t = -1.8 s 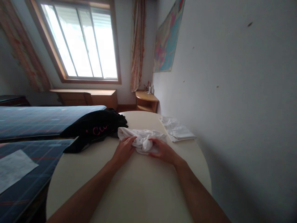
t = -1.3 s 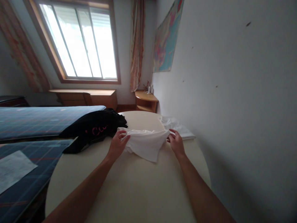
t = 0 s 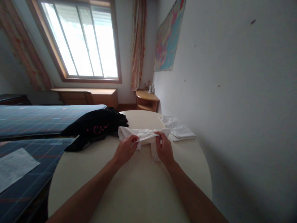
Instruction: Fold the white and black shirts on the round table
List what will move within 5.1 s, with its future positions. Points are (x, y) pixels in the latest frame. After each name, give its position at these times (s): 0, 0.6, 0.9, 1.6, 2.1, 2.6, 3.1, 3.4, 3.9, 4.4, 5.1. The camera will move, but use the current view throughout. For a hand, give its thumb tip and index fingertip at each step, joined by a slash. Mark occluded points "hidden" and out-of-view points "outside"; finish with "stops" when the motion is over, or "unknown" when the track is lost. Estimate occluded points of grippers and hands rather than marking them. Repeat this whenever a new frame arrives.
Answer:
white T-shirt: (146, 137) (148, 138) (145, 139) (145, 139) (143, 141) (138, 140) (137, 139) (142, 152) (142, 160) (142, 170) (143, 176)
left hand: (137, 143)/(138, 140) (135, 139)/(136, 138) (139, 142)/(137, 141) (139, 140)/(138, 141) (134, 135)/(131, 137) (113, 125)/(110, 129) (108, 124)/(107, 127) (118, 131)/(119, 139) (129, 153)/(128, 151) (134, 148)/(137, 141) (132, 144)/(132, 139)
right hand: (158, 136)/(154, 133) (170, 131)/(167, 130) (160, 138)/(157, 132) (154, 138)/(154, 141) (146, 156)/(148, 148) (156, 148)/(154, 142) (157, 140)/(156, 142) (152, 156)/(156, 164) (149, 167)/(145, 151) (150, 152)/(146, 145) (158, 142)/(157, 138)

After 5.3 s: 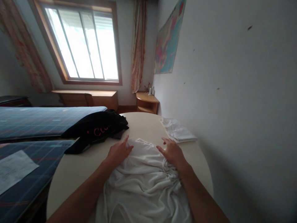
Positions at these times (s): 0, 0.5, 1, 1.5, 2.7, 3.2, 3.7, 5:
left hand: (132, 147)/(129, 139) (128, 141)/(128, 141) (138, 154)/(138, 146) (127, 142)/(129, 142) (137, 147)/(139, 146) (144, 153)/(148, 144) (137, 141)/(137, 138) (136, 143)/(140, 144)
right hand: (158, 146)/(161, 141) (159, 142)/(160, 143) (152, 158)/(152, 153) (158, 149)/(160, 141) (155, 151)/(154, 146) (156, 154)/(152, 148) (157, 149)/(157, 147) (155, 144)/(157, 147)

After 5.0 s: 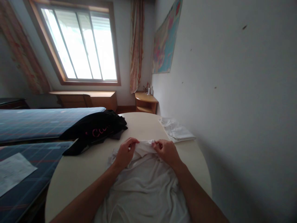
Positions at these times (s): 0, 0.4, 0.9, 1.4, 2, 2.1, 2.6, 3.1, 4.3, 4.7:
white T-shirt: (143, 181) (143, 181) (143, 181) (143, 180) (143, 178) (143, 178) (144, 177) (146, 176) (145, 177) (148, 166)
left hand: (135, 143)/(139, 144) (133, 143)/(137, 143) (137, 145)/(139, 142) (140, 146)/(144, 147) (136, 142)/(136, 135) (136, 142)/(136, 134) (136, 143)/(136, 134) (136, 143)/(135, 133) (137, 143)/(142, 136) (150, 124)/(150, 114)
right hand: (153, 143)/(155, 147) (155, 141)/(156, 143) (158, 142)/(155, 143) (162, 140)/(160, 135) (158, 140)/(159, 136) (155, 144)/(158, 143) (166, 135)/(167, 136) (180, 131)/(181, 130) (165, 138)/(164, 139) (177, 117)/(176, 115)

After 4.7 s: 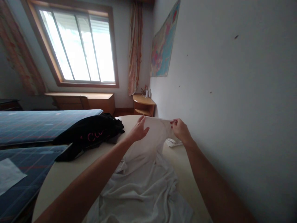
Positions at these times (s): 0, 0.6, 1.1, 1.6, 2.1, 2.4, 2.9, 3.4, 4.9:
white T-shirt: (145, 172) (143, 175) (141, 176) (140, 173) (136, 169) (139, 170) (144, 173) (145, 171) (147, 169)
left hand: (147, 128)/(147, 117) (128, 145)/(127, 139) (127, 155)/(135, 153) (121, 151)/(126, 141) (112, 139)/(113, 137) (118, 146)/(118, 140) (111, 142)/(112, 135) (123, 153)/(124, 143) (122, 148)/(122, 145)
right hand: (174, 121)/(173, 119) (152, 152)/(151, 144) (146, 148)/(144, 144) (139, 136)/(138, 136) (136, 126)/(136, 119) (132, 141)/(133, 130) (136, 156)/(136, 148) (140, 144)/(142, 139) (108, 221)/(96, 200)

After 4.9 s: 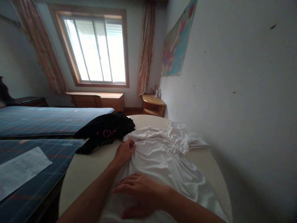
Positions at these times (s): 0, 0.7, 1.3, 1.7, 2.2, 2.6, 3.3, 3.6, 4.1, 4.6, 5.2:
white T-shirt: (160, 170) (160, 171) (150, 174) (153, 174) (156, 175) (151, 176) (153, 175) (151, 176) (150, 177) (148, 178) (147, 180)
left hand: (134, 146)/(134, 144) (144, 153)/(148, 151) (136, 166)/(139, 153) (147, 155)/(149, 147) (150, 163)/(153, 151) (149, 200)/(150, 176) (149, 157)/(152, 151) (147, 181)/(150, 165) (143, 155)/(140, 145) (136, 148)/(130, 144) (144, 159)/(142, 148)
right hand: (124, 216)/(113, 194) outside/(117, 222) (154, 172)/(152, 160) (157, 156)/(159, 148) (158, 153)/(159, 149) (152, 181)/(155, 167) (154, 158)/(158, 149) (152, 179)/(158, 163) (155, 165)/(161, 152) (152, 160)/(157, 148) (150, 162)/(154, 152)

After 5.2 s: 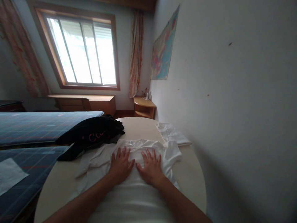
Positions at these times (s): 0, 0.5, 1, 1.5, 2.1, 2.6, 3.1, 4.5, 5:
white T-shirt: (135, 180) (133, 179) (132, 179) (131, 180) (131, 180) (130, 180) (130, 180) (129, 179) (128, 178)
left hand: (132, 160)/(130, 149) (132, 151)/(131, 145) (135, 152)/(136, 143) (144, 163)/(147, 153) (151, 184)/(158, 167) (141, 151)/(143, 143) (143, 152)/(147, 149) (147, 161)/(149, 152) (141, 154)/(143, 147)
right hand: (137, 163)/(142, 152) (137, 162)/(137, 151) (160, 153)/(156, 147) (172, 151)/(173, 149) (173, 139)/(174, 138) (155, 148)/(155, 140) (156, 161)/(157, 159) (158, 141)/(159, 142) (145, 142)/(146, 142)

